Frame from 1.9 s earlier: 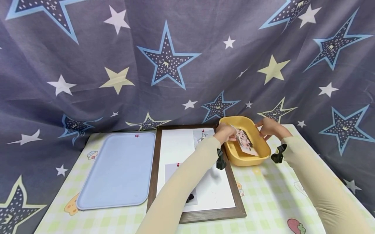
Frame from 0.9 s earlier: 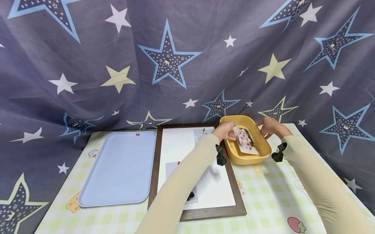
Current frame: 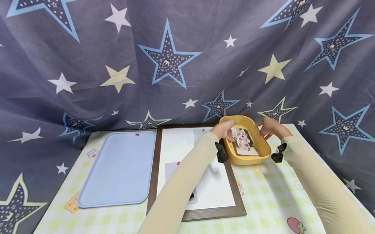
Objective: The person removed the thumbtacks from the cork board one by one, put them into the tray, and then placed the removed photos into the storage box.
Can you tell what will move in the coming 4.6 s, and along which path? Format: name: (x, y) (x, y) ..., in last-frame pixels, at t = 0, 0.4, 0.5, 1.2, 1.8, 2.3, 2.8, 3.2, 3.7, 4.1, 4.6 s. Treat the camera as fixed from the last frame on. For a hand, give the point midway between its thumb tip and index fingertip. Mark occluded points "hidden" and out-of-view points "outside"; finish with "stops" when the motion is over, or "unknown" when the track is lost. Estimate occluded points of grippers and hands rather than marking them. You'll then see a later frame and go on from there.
left hand: (228, 126) (229, 126) (229, 126) (229, 127) (231, 126) (224, 117) (207, 116) (195, 119) (187, 123) (189, 126) (194, 128)

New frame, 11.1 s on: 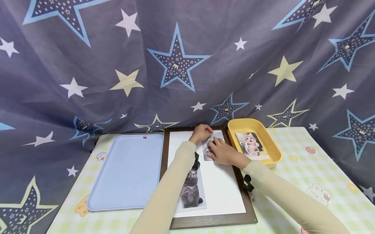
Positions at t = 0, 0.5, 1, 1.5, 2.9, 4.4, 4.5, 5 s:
red thumbtack: (212, 133) (211, 133) (212, 133) (211, 132) hidden hidden hidden (137, 145)
left hand: (207, 134) (207, 134) (207, 133) (207, 132) (187, 114) (136, 126) (135, 128) (131, 136)

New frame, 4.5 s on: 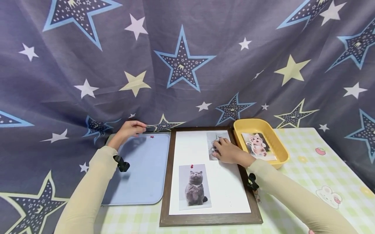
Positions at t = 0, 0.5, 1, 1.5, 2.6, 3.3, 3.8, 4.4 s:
left hand: (143, 128) (139, 135) (138, 137) (140, 135) (174, 128) (192, 135) (200, 137) (202, 137)

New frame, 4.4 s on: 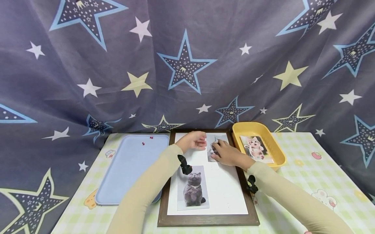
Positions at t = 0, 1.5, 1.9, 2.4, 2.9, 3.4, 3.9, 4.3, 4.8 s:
right hand: (207, 149) (207, 148) (207, 147) (212, 142) (237, 128) (263, 126) (269, 133) (268, 137) (269, 141)

